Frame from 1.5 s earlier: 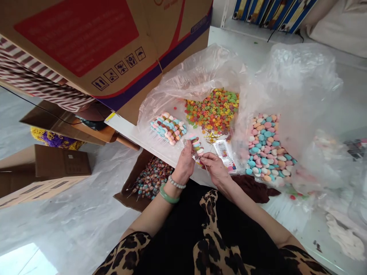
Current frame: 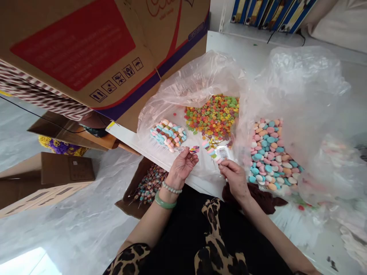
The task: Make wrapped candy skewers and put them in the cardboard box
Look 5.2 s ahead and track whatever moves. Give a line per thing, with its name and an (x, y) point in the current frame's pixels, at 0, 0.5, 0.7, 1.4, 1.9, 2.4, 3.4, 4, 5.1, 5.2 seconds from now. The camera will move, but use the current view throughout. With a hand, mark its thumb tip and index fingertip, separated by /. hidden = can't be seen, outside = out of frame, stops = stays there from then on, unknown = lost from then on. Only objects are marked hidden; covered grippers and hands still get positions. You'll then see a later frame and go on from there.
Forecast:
pastel marshmallow candy skewer: (213, 154) (208, 158) (204, 162) (201, 160) (213, 155) (202, 146) (211, 141) (211, 140) (211, 158) (207, 160)
clear printed candy wrapper: (191, 150) (186, 149) (183, 147) (186, 149) (187, 150) (195, 152) (199, 153) (200, 154) (186, 147) (186, 146)
left hand: (189, 146)/(190, 150) (186, 144)/(186, 148) (184, 144)/(185, 147) (189, 148)/(190, 150) (193, 151)/(193, 153) (208, 157)/(207, 157) (207, 155)/(208, 159) (213, 156)/(211, 162) (194, 148)/(198, 149) (194, 147)/(198, 149)
right hand: (220, 166)/(220, 168) (220, 171)/(216, 175) (219, 173)/(216, 177) (213, 173)/(214, 177) (215, 168)/(218, 169) (209, 159)/(210, 161) (211, 160)/(213, 155) (216, 152)/(219, 157) (227, 169)/(220, 169) (226, 169)/(219, 170)

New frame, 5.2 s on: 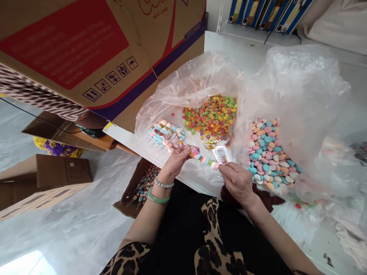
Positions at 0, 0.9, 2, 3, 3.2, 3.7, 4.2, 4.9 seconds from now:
pastel marshmallow candy skewer: (205, 160) (203, 160) (204, 157) (201, 156) (202, 157) (200, 156) stops
clear printed candy wrapper: (183, 147) (187, 153) (193, 149) (190, 145) (191, 146) (192, 143) (189, 143) (192, 146)
left hand: (192, 148)/(196, 150) (199, 155)/(202, 159) (196, 148)/(201, 152) (194, 147)/(199, 149) (198, 149)/(202, 151) (197, 148)/(202, 153) (186, 136)/(195, 140) (195, 142)/(201, 145)
right hand: (224, 169)/(217, 170) (216, 170)/(211, 171) (215, 167)/(210, 169) (208, 169)/(208, 169) (209, 167)/(208, 169) (205, 166)/(204, 166) (207, 167)/(207, 166) (206, 163)/(203, 166)

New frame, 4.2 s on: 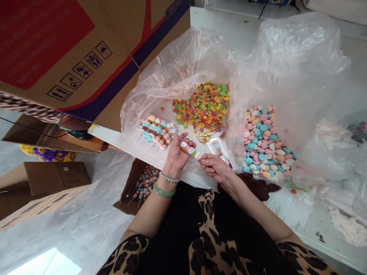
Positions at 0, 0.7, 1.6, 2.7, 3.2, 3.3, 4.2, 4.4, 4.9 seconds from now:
pastel marshmallow candy skewer: (190, 150) (191, 149) (192, 146) (191, 145) (194, 142) (194, 142) (182, 147) (186, 145) (183, 149)
clear printed candy wrapper: (181, 139) (185, 142) (188, 144) (189, 143) (192, 139) (192, 139) (180, 144) (184, 142) (181, 146)
left hand: (177, 132)/(187, 135) (187, 137)/(194, 140) (190, 139)/(193, 140) (191, 140)/(193, 141) (201, 143)/(201, 144) (201, 144)/(200, 144) (191, 145)/(194, 151) (195, 146)/(200, 147) (190, 146)/(197, 148)
right hand: (201, 162)/(201, 161) (200, 158)/(198, 161) (199, 155)/(200, 157) (203, 156)/(200, 157) (201, 150)/(201, 154) (202, 152)/(201, 155) (194, 158)/(193, 158) (192, 153)/(197, 158) (191, 159)/(188, 159)

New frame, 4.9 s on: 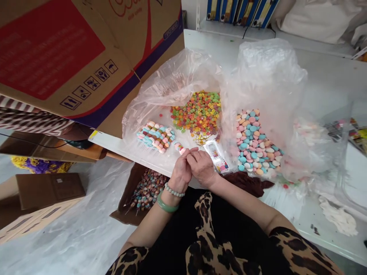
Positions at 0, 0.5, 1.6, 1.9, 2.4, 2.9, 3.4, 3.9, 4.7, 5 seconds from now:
pastel marshmallow candy skewer: (181, 150) (182, 148) (182, 144) (181, 142) (186, 146) (194, 148) (190, 150) (211, 176) (182, 181) (193, 186)
clear printed candy wrapper: (179, 147) (181, 146) (182, 141) (181, 140) (187, 144) (195, 146) (191, 148) (212, 177) (181, 182) (194, 187)
gold twist tie: hidden hidden hidden (208, 139) (205, 146) (188, 154) (190, 158) (195, 171) (187, 165) (185, 183)
left hand: (188, 147)/(194, 149) (193, 158)/(195, 164) (182, 152)/(182, 155) (182, 150)/(182, 155) (185, 155)/(185, 159) (192, 155)/(190, 160) (191, 153)/(190, 160) (193, 174)/(192, 177) (188, 170)/(191, 176) (183, 183)/(180, 186)
right hand: (190, 159)/(187, 160) (191, 156)/(191, 152) (211, 137)/(208, 138) (213, 135)/(209, 136) (206, 154)/(204, 156) (195, 156)/(188, 155) (193, 157)/(194, 152) (202, 178)/(199, 174) (190, 169)/(193, 171) (184, 180)/(187, 185)

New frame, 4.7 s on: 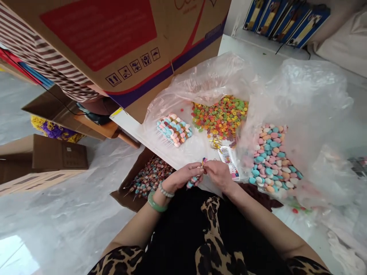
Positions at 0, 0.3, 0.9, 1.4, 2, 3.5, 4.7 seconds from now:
pastel marshmallow candy skewer: (195, 179) (204, 186) hidden hidden hidden hidden hidden
clear printed candy wrapper: (194, 180) (205, 187) hidden hidden hidden hidden hidden
gold twist tie: (202, 164) (196, 181) hidden hidden hidden hidden hidden
clear printed candy wrapper: hidden hidden (231, 160) (246, 152) (190, 161) (163, 180) (174, 147)
pink and white marshmallow candy skewer: hidden hidden hidden hidden (177, 139) (182, 143) (221, 140)
left hand: (205, 169)/(205, 176) (195, 181)/(191, 183) (203, 171)/(201, 173) (224, 153)/(226, 155) (193, 153)/(192, 153) (167, 178)/(168, 176) (167, 146)/(171, 147)
right hand: (204, 169)/(207, 172) (196, 178)/(197, 183) (238, 159)/(238, 158) (249, 156)/(247, 161) (193, 158)/(197, 163) (181, 155)/(185, 157) (213, 156)/(212, 157)

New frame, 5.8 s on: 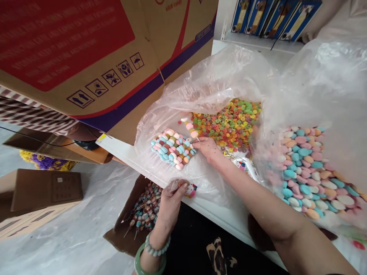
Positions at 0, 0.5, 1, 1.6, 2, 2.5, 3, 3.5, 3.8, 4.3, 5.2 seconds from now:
clear printed candy wrapper: (183, 187) (182, 184) (190, 184) (209, 204) (203, 206) (207, 200) (210, 201) (208, 195) (224, 198) (225, 202) (203, 188)
pink and white marshmallow candy skewer: (190, 127) (180, 130) (206, 136) (221, 179) (230, 209) (226, 204) (226, 204) (227, 202) (242, 194) (242, 197) (240, 210)
left hand: (187, 184)/(188, 185) (187, 181)/(188, 181) (199, 181)/(190, 185) (215, 190)/(210, 186) (211, 192)/(209, 185) (217, 196)/(213, 185) (220, 192)/(217, 188) (222, 191)/(222, 182) (239, 207)/(231, 200) (238, 207)/(233, 204) (202, 186)/(207, 193)
right hand: (192, 146)/(192, 145) (188, 143)/(189, 142) (207, 157)/(208, 160) (227, 200)/(222, 194) (246, 219)/(237, 214) (238, 216)/(230, 210) (233, 212)/(227, 212) (238, 218)/(234, 215) (239, 209)/(237, 211) (241, 209)/(240, 211) (259, 223)/(249, 221)

